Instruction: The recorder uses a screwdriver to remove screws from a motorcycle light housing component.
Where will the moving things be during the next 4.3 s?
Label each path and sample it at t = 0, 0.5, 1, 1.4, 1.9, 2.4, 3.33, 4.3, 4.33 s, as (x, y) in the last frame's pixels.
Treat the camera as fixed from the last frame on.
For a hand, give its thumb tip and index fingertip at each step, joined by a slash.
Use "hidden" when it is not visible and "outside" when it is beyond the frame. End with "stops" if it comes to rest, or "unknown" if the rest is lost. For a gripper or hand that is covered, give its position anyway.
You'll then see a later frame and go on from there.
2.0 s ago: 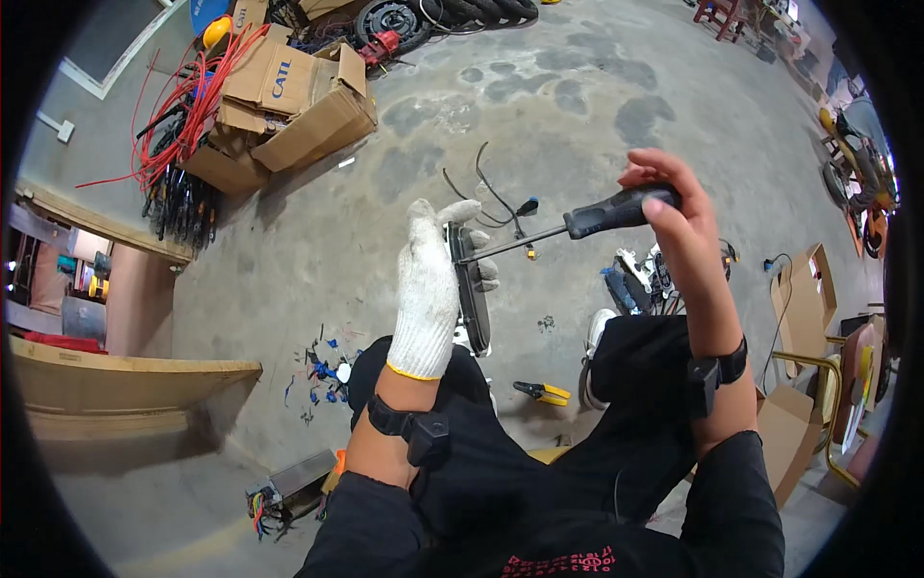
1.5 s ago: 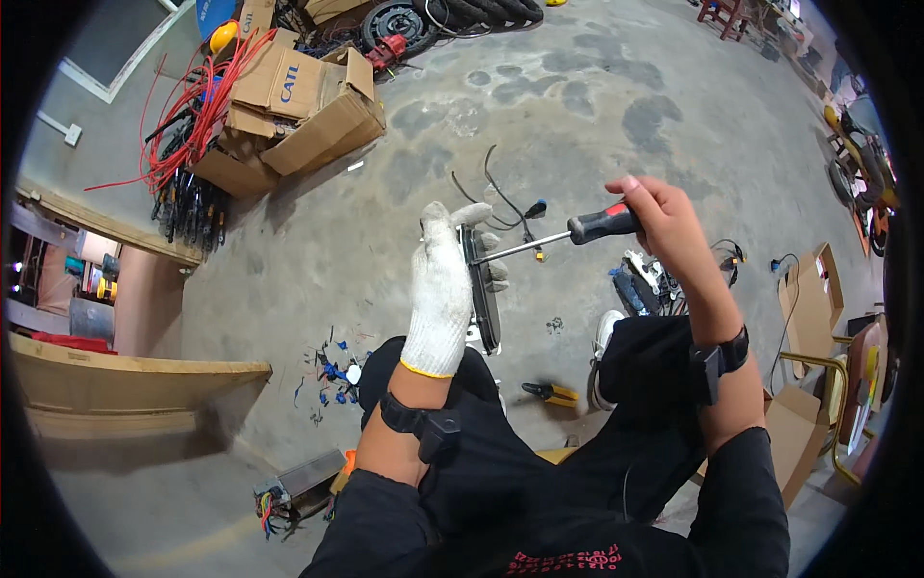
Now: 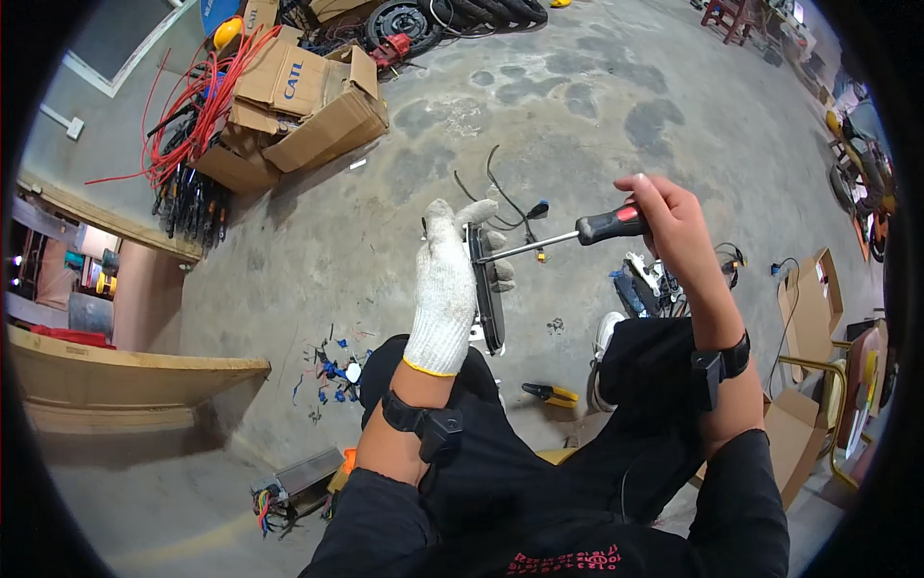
right hand: (639, 197)/(622, 178) (653, 197)/(636, 177) (664, 178)/(641, 161) (668, 187)/(648, 159) (651, 177)/(633, 170) (646, 188)/(633, 170) (666, 178)/(641, 164) (643, 186)/(627, 182) (650, 181)/(632, 175)

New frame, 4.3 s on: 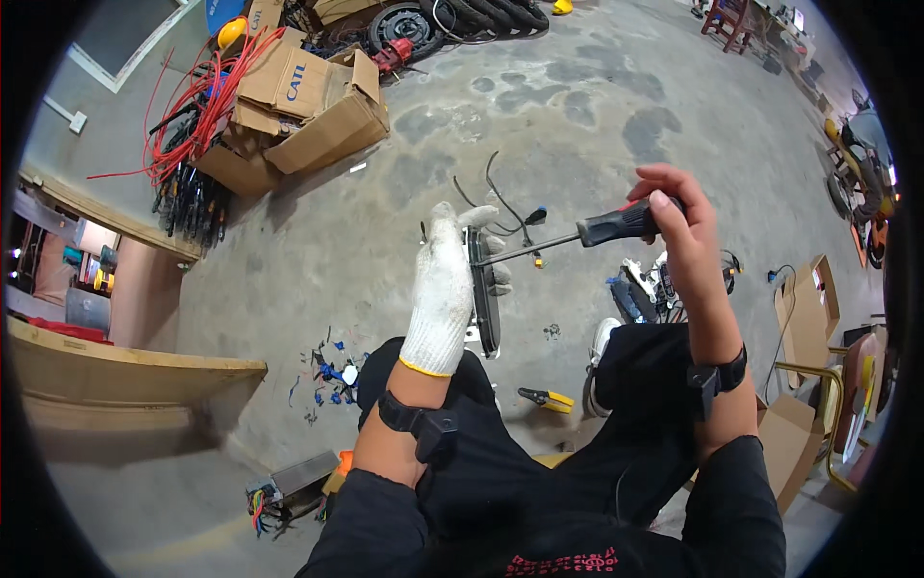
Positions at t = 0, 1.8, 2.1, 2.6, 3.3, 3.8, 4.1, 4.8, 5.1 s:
black and red screwdriver: (588, 231) (587, 226) (582, 234) (589, 229) hidden hidden (549, 296) stops
black oblong motorcycle light housing: (484, 292) (482, 294) (478, 292) (483, 295) (511, 301) (513, 308) stops
small screw: hidden hidden hidden (486, 273) (527, 289) (518, 292) stops
left hand: (434, 207)/(489, 219) (436, 207)/(489, 222) (434, 207)/(487, 222) (440, 207)/(493, 222) (486, 216)/(528, 229) (497, 229)/(527, 229) (506, 241)/(525, 237) stops
right hand: (641, 185)/(624, 180) (655, 184)/(635, 165) (640, 187)/(620, 183) (653, 180)/(637, 172) (544, 285)/(542, 267) (528, 297)/(531, 284) stops

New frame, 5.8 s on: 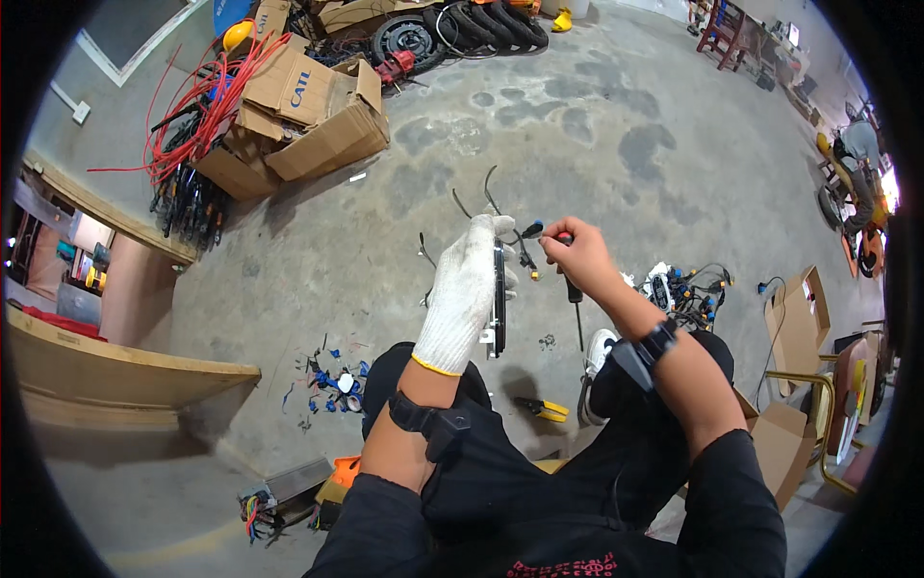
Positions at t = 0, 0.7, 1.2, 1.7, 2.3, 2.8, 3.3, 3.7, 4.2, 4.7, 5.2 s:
black and red screwdriver: (575, 293) (549, 393) (544, 391) (560, 234) (573, 252) (583, 253) (583, 257) (578, 259) (559, 266) stops
black oblong motorcycle light housing: (498, 299) (471, 297) (474, 297) (478, 290) (492, 293) (498, 295) (498, 297) (485, 297) (458, 293) (467, 294) (466, 295)
left hand: (484, 217)/(511, 229) (444, 217)/(479, 229) (455, 214)/(487, 227) (451, 212)/(483, 221) (470, 219)/(496, 226) (478, 220)/(500, 227) (478, 222)/(500, 231) (472, 222)/(487, 226) (435, 218)/(448, 219) (452, 217)/(463, 223) (450, 218)/(464, 224)
right hand: (549, 245)/(549, 243) (552, 359)/(547, 367) (556, 358)/(553, 364) (576, 210)/(577, 215) (605, 193)/(611, 192) (620, 199)/(625, 197) (616, 200)/(621, 198) (614, 204)/(621, 211) (598, 217)/(594, 235) (600, 215)/(594, 246) (599, 226)/(594, 235)

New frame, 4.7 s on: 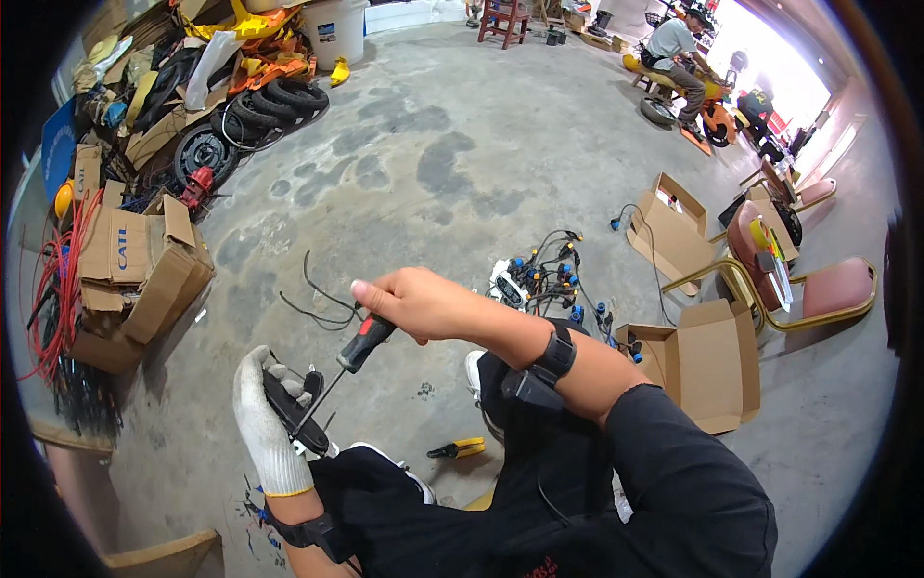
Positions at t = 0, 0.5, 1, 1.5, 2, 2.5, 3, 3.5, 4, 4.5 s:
right hand: (355, 293)/(372, 318) (360, 303)/(369, 307) (360, 306)/(350, 290) (351, 299)/(338, 286) (351, 307)/(348, 300) (352, 294)/(344, 298) (356, 298)/(347, 287) (352, 301)/(351, 286) (356, 305)/(344, 286) (351, 299)/(337, 292)

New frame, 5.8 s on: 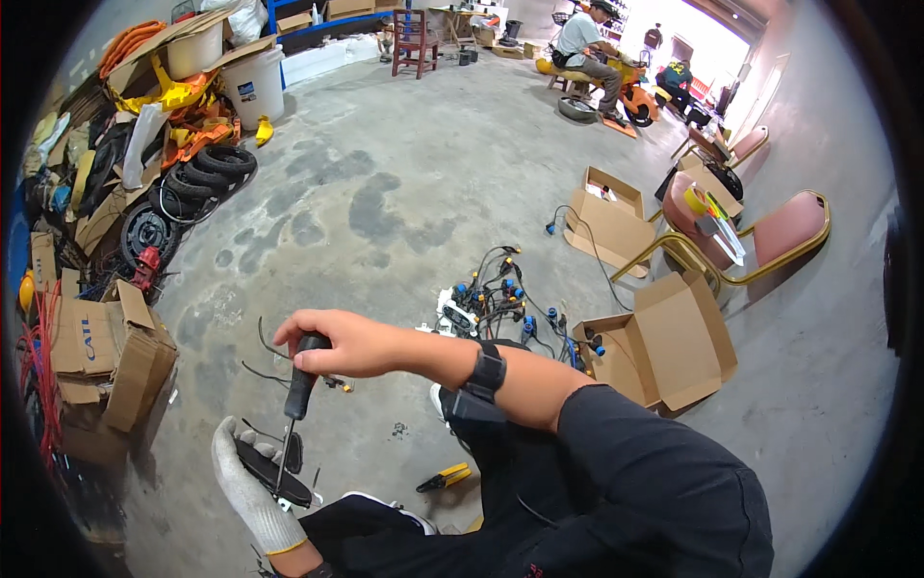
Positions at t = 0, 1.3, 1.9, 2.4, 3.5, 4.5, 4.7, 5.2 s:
black and red screwdriver: (296, 406) (307, 406) (307, 403) (317, 403) (338, 366) (326, 371) stops
black oblong motorcycle light housing: (273, 474) (278, 470) (282, 469) (284, 466) (312, 441) (292, 439) (292, 443) (300, 444)
left hand: (216, 427)/(229, 419) (224, 428)/(237, 422) (225, 427)/(240, 419) (228, 422)/(243, 413) (253, 400)/(278, 389) (238, 397)/(255, 389) stops
right hand: (297, 364)/(283, 349) (310, 360)/(307, 356) (312, 357)/(303, 350) (322, 353)/(310, 340) (329, 306)/(322, 296) (325, 315)/(315, 314) (322, 322)/(312, 312) (318, 313)/(316, 308)

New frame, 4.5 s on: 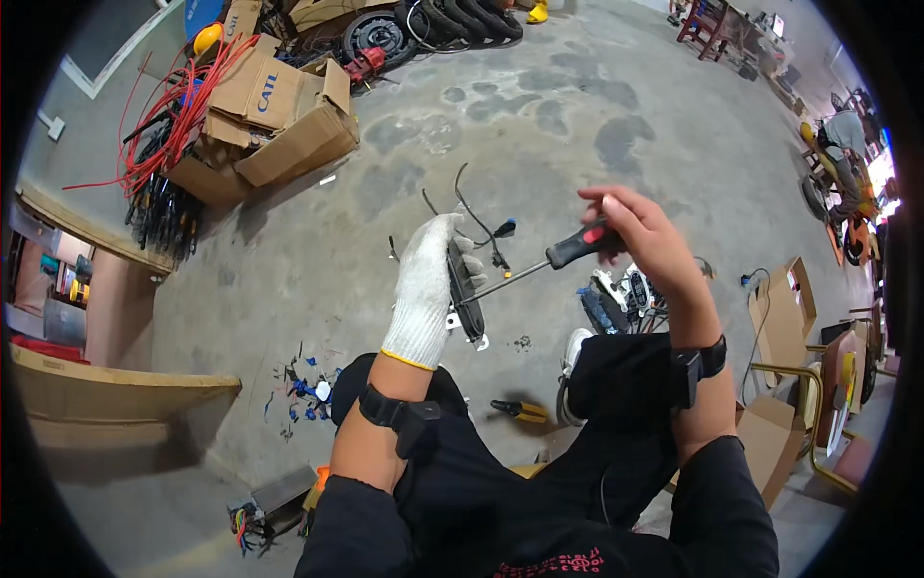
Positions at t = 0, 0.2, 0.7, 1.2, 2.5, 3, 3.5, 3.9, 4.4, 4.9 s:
black and red screwdriver: (559, 256) (559, 260) (567, 258) (574, 251) (606, 252) (545, 276) (545, 287) (530, 365) (518, 389) (532, 345)
black oblong motorcycle light housing: (463, 292) (461, 295) (470, 302) (471, 302) (492, 335) (488, 332) (473, 321) (442, 295) (436, 294) (451, 274)
left hand: (441, 218)/(459, 222) (441, 221)/(458, 225) (447, 224)/(465, 228) (447, 222)/(470, 231) (508, 258)/(517, 281) (498, 253)/(512, 269) (476, 232)/(493, 260) (409, 212)/(439, 230) (406, 212)/(442, 226) (420, 192)/(453, 207)
right hand: (603, 207)/(584, 198) (601, 213)/(586, 195) (610, 202)/(599, 195) (621, 190)/(611, 185) (586, 217)/(587, 196) (506, 283)/(506, 259) (515, 222)/(514, 228) (537, 333)/(538, 333) (524, 359)/(522, 364) (525, 304)/(525, 310)

